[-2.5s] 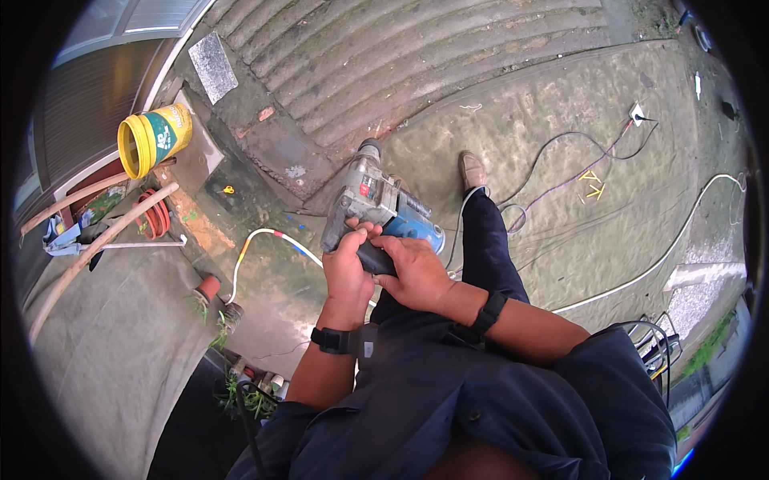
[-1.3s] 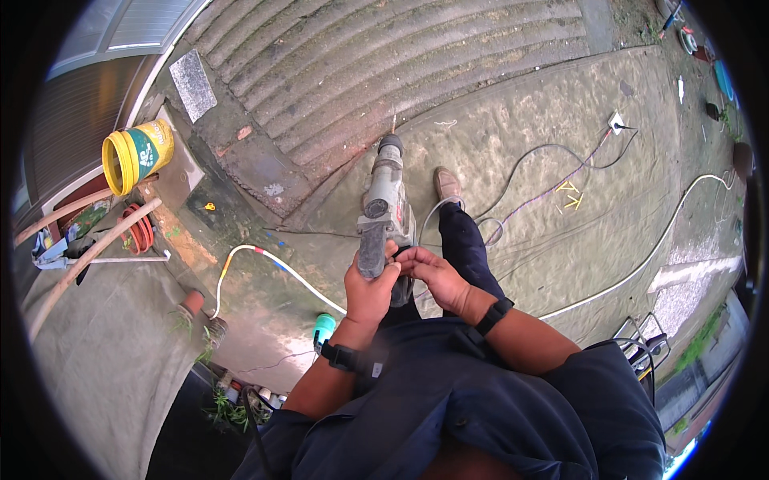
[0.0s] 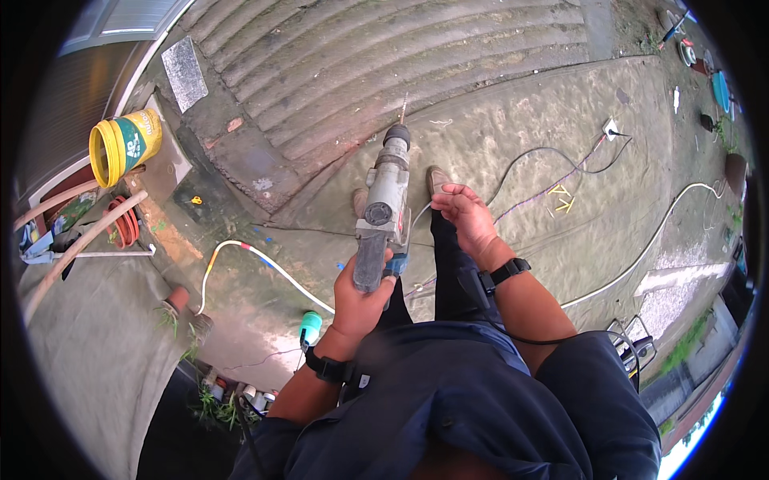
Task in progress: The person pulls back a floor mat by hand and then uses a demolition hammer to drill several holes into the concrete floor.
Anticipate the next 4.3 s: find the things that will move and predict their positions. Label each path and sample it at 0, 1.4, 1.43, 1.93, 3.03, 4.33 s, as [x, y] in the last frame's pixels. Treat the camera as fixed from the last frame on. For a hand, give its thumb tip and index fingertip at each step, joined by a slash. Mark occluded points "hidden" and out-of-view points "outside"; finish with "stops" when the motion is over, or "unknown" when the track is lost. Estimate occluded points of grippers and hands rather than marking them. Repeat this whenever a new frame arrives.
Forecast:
gray and blue demolition hammer: [383, 210] [475, 162] [477, 159] [518, 146] [545, 140] [551, 130]
left hand: [391, 278]/[384, 252] [488, 189]/[482, 183] [490, 189]/[484, 181] [532, 173]/[523, 165] [563, 161]/[555, 156] [568, 149]/[560, 143]
right hand: [450, 197]/[445, 189] [463, 237]/[479, 215] [466, 234]/[482, 213] [518, 214]/[525, 197] [559, 206]/[562, 188] [571, 189]/[572, 172]

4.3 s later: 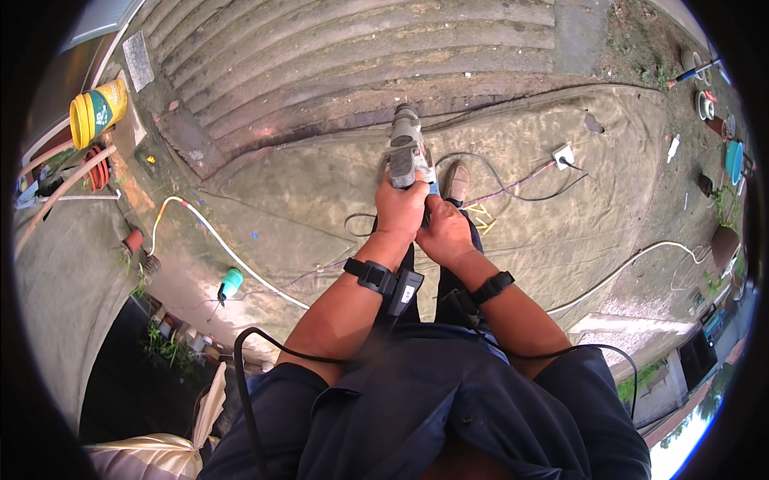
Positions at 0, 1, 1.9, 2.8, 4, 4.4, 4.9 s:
gray and blue demolition hammer: [407, 151] [420, 142] [413, 138] [390, 141] stops
left hand: [423, 178]/[418, 168] [434, 165]/[427, 160] [426, 157]/[418, 148] [403, 163]/[395, 154] [405, 162]/[398, 157] [403, 161]/[397, 156] [399, 160]/[393, 152]
right hand: [415, 224]/[426, 205] [426, 217]/[436, 196] [414, 203]/[429, 184] [396, 208]/[409, 188] [395, 209]/[408, 189] [394, 208]/[407, 190] [391, 205]/[403, 182]

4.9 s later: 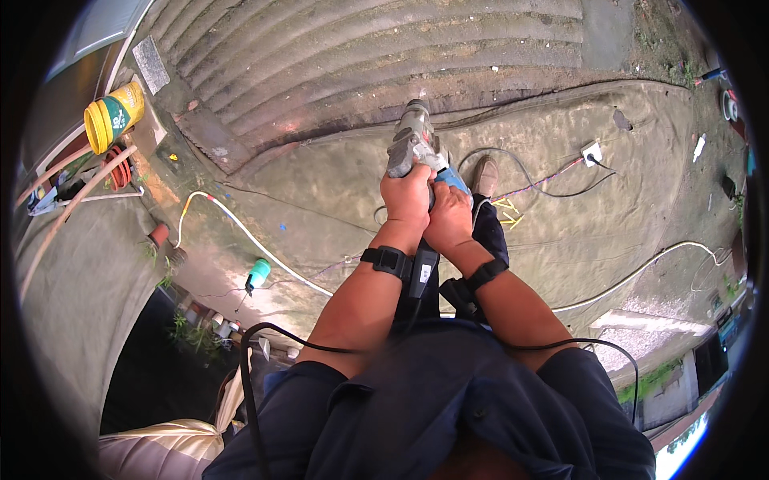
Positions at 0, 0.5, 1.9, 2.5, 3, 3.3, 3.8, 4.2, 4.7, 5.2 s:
gray and blue demolition hammer: [416, 144] [414, 141] [422, 127] [419, 127] [419, 128] [420, 128] [421, 128] [422, 128] [426, 126] [429, 127]
left hand: [426, 165]/[420, 158] [420, 158]/[416, 151] [434, 145]/[432, 141] [433, 144]/[429, 138] [433, 144]/[429, 136] [434, 146]/[429, 139] [432, 145]/[427, 138] [432, 145]/[426, 138] [431, 138]/[426, 134] [426, 134]/[426, 134]
right hand: [419, 209]/[431, 185] [418, 203]/[427, 179] [433, 186]/[444, 169] [425, 189]/[439, 171] [425, 190]/[438, 171] [427, 190]/[438, 170] [428, 188]/[441, 169] [429, 187]/[440, 170] [436, 178]/[442, 164] [435, 172]/[439, 159]

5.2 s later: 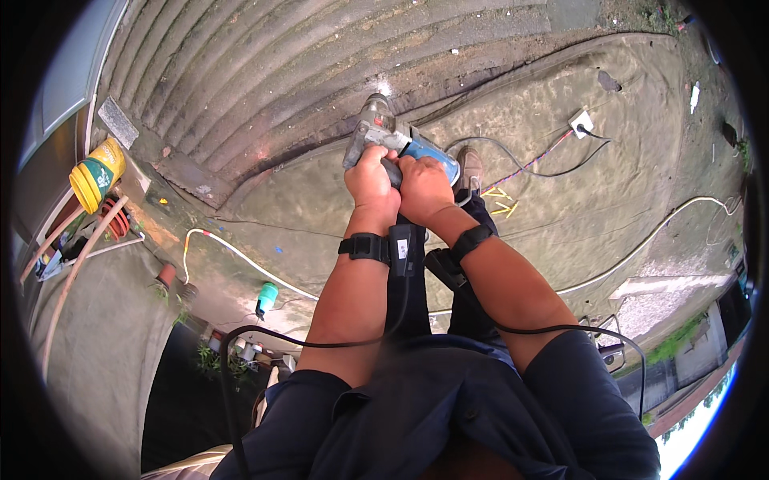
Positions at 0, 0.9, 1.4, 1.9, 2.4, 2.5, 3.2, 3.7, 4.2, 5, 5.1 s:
gray and blue demolition hammer: [383, 137] [386, 131] [387, 137] [385, 136] [382, 141] [381, 144] [380, 159] [383, 140] [378, 140] [378, 163] [379, 162]
left hand: [380, 146]/[380, 146] [376, 138]/[378, 138] [367, 139]/[367, 140] [363, 142]/[360, 145] [357, 146]/[357, 149] [358, 150]/[357, 151] [358, 164]/[354, 160] [370, 144]/[368, 145] [367, 145]/[364, 147] [361, 172]/[355, 166] [360, 174]/[353, 168]
right hand: [399, 184]/[403, 169] [398, 172]/[399, 161] [392, 172]/[394, 161] [385, 180]/[388, 166] [379, 189]/[382, 174] [378, 193]/[380, 178] [373, 210]/[376, 191] [382, 183]/[386, 170] [380, 189]/[383, 174] [377, 216]/[379, 197] [377, 217]/[379, 198]

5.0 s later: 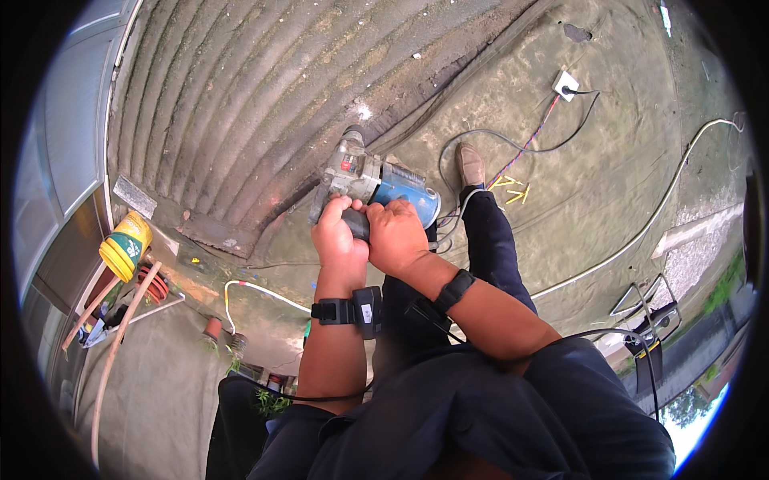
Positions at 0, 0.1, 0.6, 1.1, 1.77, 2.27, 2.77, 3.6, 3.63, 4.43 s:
gray and blue demolition hammer: [362, 182] [363, 181] [362, 185] [363, 206] [389, 218] [409, 204] [475, 154] [530, 82] [532, 79] [557, 74]
left hand: [347, 195]/[341, 191] [345, 197]/[339, 194] [347, 202]/[340, 198] [350, 223]/[343, 217] [384, 242]/[372, 231] [404, 235]/[390, 221] [482, 183]/[468, 169] [557, 103]/[545, 91] [558, 102]/[547, 90] [584, 93]/[570, 84]
right hand: [374, 232]/[372, 214] [374, 234]/[372, 215] [377, 236]/[376, 220] [380, 256]/[379, 240] [409, 275]/[405, 256] [424, 269]/[423, 248] [481, 224]/[484, 203] [542, 152]/[550, 134] [544, 149]/[552, 132] [581, 138]/[582, 123]

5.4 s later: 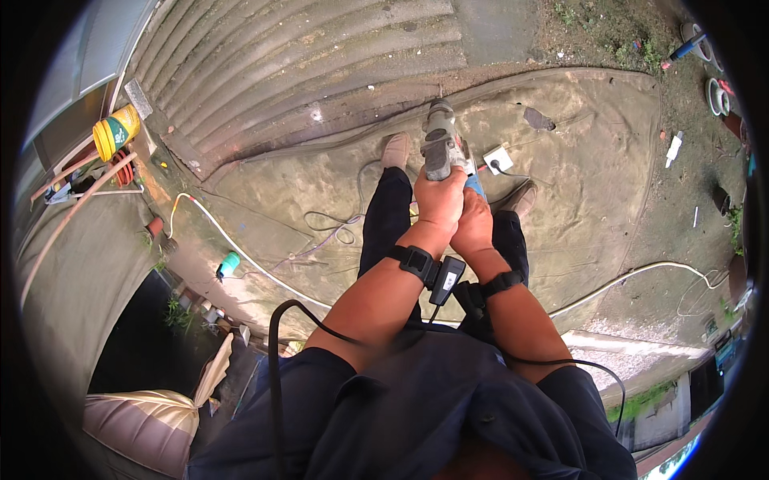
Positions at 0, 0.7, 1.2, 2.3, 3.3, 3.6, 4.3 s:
gray and blue demolition hammer: [443, 144] [445, 141] [436, 141] [433, 132] [436, 128] [433, 129] [432, 121]
left hand: [459, 169]/[453, 161] [461, 163]/[457, 158] [448, 160]/[443, 155] [441, 145]/[436, 138] [443, 141]/[437, 134] [433, 139]/[426, 134] [428, 124]/[426, 124]
right hand: [445, 206]/[456, 194] [436, 202]/[454, 198] [431, 201]/[443, 186] [427, 189]/[436, 173] [433, 182]/[440, 171] [430, 179]/[440, 167] [431, 161]/[435, 153]

